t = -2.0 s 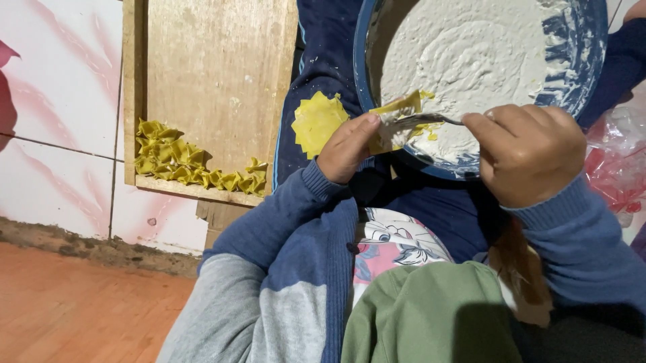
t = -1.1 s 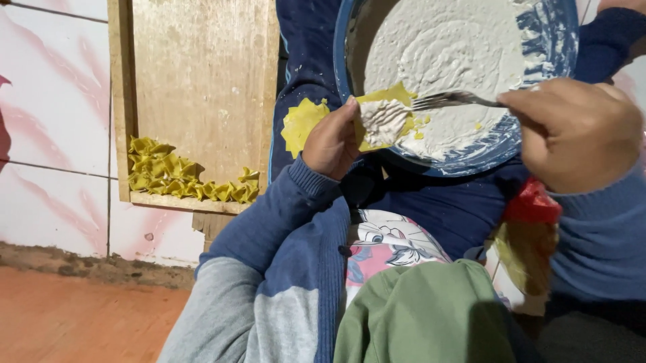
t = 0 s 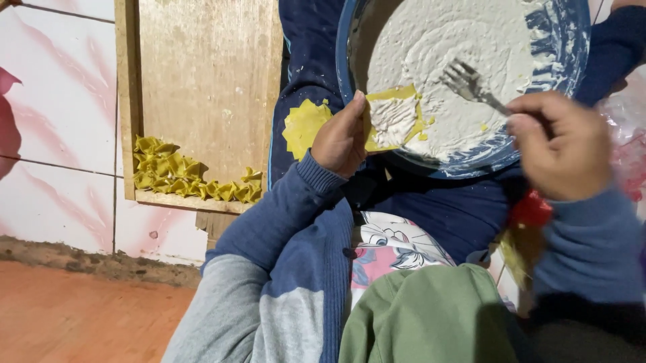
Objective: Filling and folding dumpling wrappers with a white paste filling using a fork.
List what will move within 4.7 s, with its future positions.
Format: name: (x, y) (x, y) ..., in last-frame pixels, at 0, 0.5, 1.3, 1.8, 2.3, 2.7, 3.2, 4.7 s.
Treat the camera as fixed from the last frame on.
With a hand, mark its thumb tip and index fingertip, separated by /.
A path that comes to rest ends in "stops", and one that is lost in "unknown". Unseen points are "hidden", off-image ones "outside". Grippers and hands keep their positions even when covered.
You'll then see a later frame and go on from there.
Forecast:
metal fork: (489, 99) (445, 149) (450, 139) (451, 139) (430, 149) (428, 146) (463, 126) (443, 122)
yellow dumpling wrapper: (393, 119) (404, 128) (404, 137) (409, 134) (403, 142) (399, 144) (408, 137) (415, 129)
left hand: (357, 96)/(391, 99) (378, 94)/(393, 101) (386, 101)/(420, 116) (398, 130)/(411, 119) (406, 142)/(407, 128) (403, 141)/(405, 130) (386, 137)/(400, 124) (408, 144)/(412, 116)
right hand: (519, 118)/(513, 104) (430, 137)/(432, 135) (435, 127)/(435, 133) (424, 134)/(431, 132) (420, 141)/(417, 137) (422, 135)/(415, 135) (442, 144)/(444, 136) (417, 142)/(428, 126)

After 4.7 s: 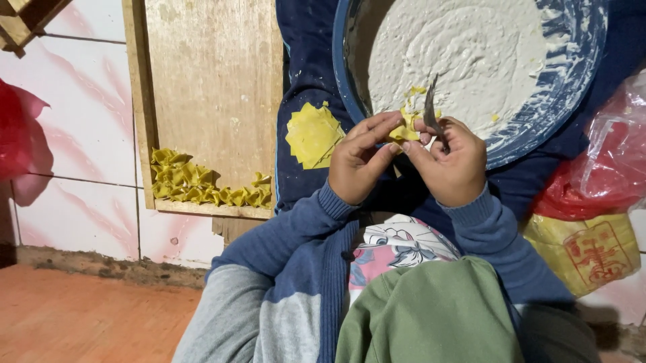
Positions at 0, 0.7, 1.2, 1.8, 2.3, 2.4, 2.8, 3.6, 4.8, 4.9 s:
metal fork: (433, 121) (411, 135) (428, 130) (420, 129) (417, 131) (417, 130) (418, 130) (454, 127) (430, 136) (429, 138)
yellow dumpling wrapper: (404, 130) (387, 140) (327, 130) (180, 162) (211, 170) (212, 170) (209, 173) hidden hidden hidden
yellow dumpling wrapper: (314, 133) (314, 133) (314, 133) (314, 133) (314, 133) (314, 133) (314, 133) (314, 133) (343, 129) (345, 129)
left hand: (398, 145)/(399, 117) (398, 152)/(396, 135) (330, 138)/(323, 126) (180, 160)/(174, 163) (214, 170)/(209, 176) (213, 169)/(209, 177) (211, 172)/(203, 171) (320, 160)/(319, 154) (327, 130)/(334, 124) (327, 130)/(334, 128)
right hand: (408, 142)/(417, 126) (403, 140)/(407, 133) (430, 143)/(430, 132) (430, 133)/(425, 125) (425, 135)/(423, 125) (425, 134)/(423, 125) (426, 134)/(423, 125) (472, 139)/(470, 131) (442, 138)/(437, 135) (440, 141)/(441, 144)

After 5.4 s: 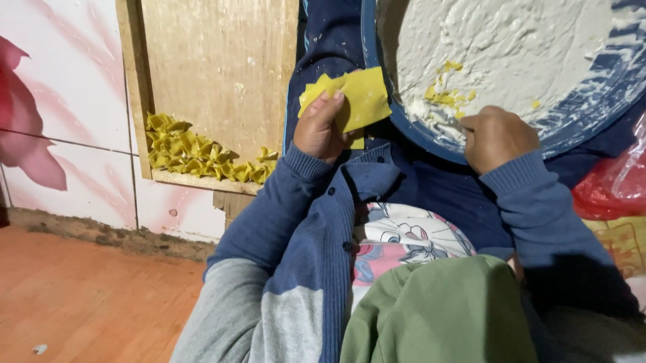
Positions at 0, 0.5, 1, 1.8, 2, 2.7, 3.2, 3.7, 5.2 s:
metal fork: (457, 123) (457, 119) (454, 124) (431, 124) (429, 125) (475, 129) (449, 132) (471, 116) (459, 94)
yellow dumpling wrapper: (360, 100) (358, 100) (357, 100) (393, 103) (395, 101) (383, 94) (391, 101) (384, 94) (398, 99)
left hand: (339, 96)/(354, 90) (337, 94)/(357, 80) (336, 94)/(355, 78) (363, 88)/(385, 85) (363, 89)/(384, 86) (362, 90)/(389, 73) (365, 98)/(394, 82) (355, 86)/(386, 75) (370, 94)/(386, 79)
right hand: (470, 129)/(465, 126) (470, 127)/(465, 116) (463, 131)/(457, 120) (439, 131)/(437, 120) (434, 132)/(434, 125) (491, 140)/(485, 129) (470, 142)/(466, 135) (504, 131)/(498, 120) (437, 120)/(453, 107)

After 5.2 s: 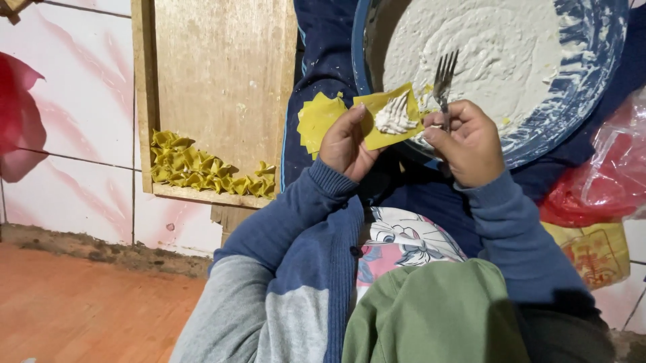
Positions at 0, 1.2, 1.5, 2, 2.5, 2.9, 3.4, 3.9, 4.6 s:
metal fork: (444, 109) (451, 130) (450, 131) (433, 129) (414, 145) (431, 151) (450, 120) (457, 119) (469, 127)
yellow dumpling wrapper: (389, 116) (395, 115) (394, 116) (384, 104) (382, 105) (380, 106) (396, 121) (385, 112) (371, 107)
left hand: (364, 110)/(378, 97) (382, 142)/(392, 115) (376, 142)/(384, 115) (373, 140)/(376, 105) (370, 137)/(372, 95) (366, 137)/(374, 105) (376, 150)/(396, 111) (371, 141)/(381, 110) (354, 138)/(368, 95)
right hand: (425, 132)/(439, 121) (481, 144)/(465, 119) (483, 146)/(462, 121) (459, 147)/(443, 124) (439, 154)/(415, 137) (461, 166)/(438, 142) (490, 133)/(463, 108) (496, 127)/(474, 111) (494, 133)/(486, 123)

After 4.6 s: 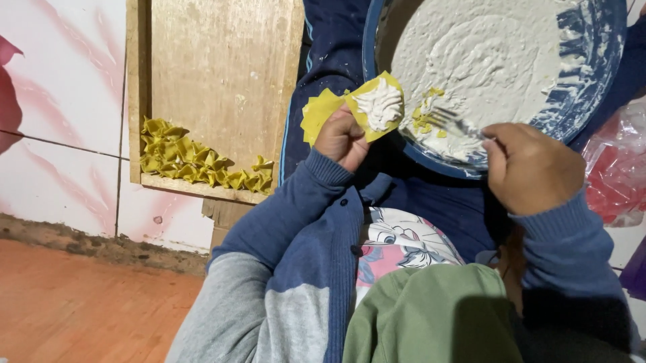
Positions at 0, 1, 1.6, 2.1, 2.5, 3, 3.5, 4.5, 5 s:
metal fork: (474, 132) (441, 152) (459, 153) (480, 156) (462, 167) (450, 169) (441, 171) (470, 151) (440, 148)
yellow dumpling wrapper: (376, 106) (402, 143) (408, 140) (413, 134) (411, 144) (407, 151) (405, 155) (415, 153) (418, 147)
left hand: (358, 137)/(375, 94) (391, 123)/(414, 123) (387, 112)/(417, 116) (390, 132)/(413, 118) (397, 134)/(413, 120) (406, 146)/(412, 129) (400, 146)/(408, 131) (407, 157)/(410, 136) (407, 156)/(417, 129)
right hand: (499, 139)/(491, 129) (417, 137)/(419, 137) (424, 137)/(432, 135) (425, 132)/(433, 128) (418, 138)/(422, 140) (414, 149)/(418, 146) (414, 147)/(418, 142) (432, 156)/(438, 150) (417, 149)/(426, 139)

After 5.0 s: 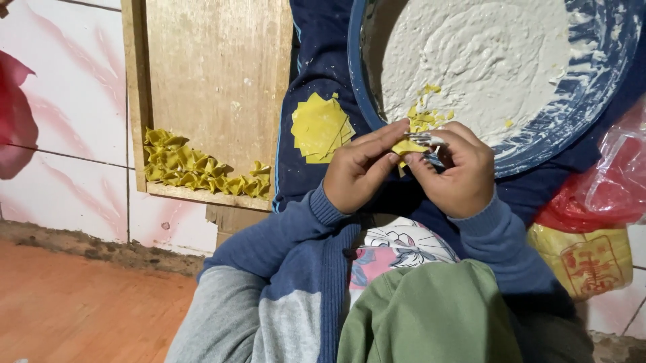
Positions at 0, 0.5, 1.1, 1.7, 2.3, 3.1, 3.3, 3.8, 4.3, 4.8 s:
metal fork: (432, 147) (420, 150) (470, 131) (481, 121) (471, 124) (471, 125) (471, 125) (473, 125) (472, 119) (488, 145)
yellow dumpling wrapper: (409, 147) (402, 152) (372, 131) (204, 126) (169, 133) hidden hidden hidden hidden hidden
left hand: (398, 156)/(406, 129) (402, 157)/(405, 136) (373, 140)/(373, 107) (206, 127)/(193, 121) (169, 132)/(167, 137) (223, 157)/(222, 161) (225, 159)/(221, 162) (237, 162)/(231, 165) (297, 146)/(294, 135) (326, 145)/(329, 136)
right hand: (409, 149)/(417, 139) (416, 145)/(414, 137) (445, 132)/(440, 128) (467, 119)/(463, 116) (459, 119)/(452, 117) (461, 118)/(455, 114) (460, 118)/(454, 116) (461, 117)/(456, 114) (458, 125)/(452, 103) (508, 148)/(498, 136)

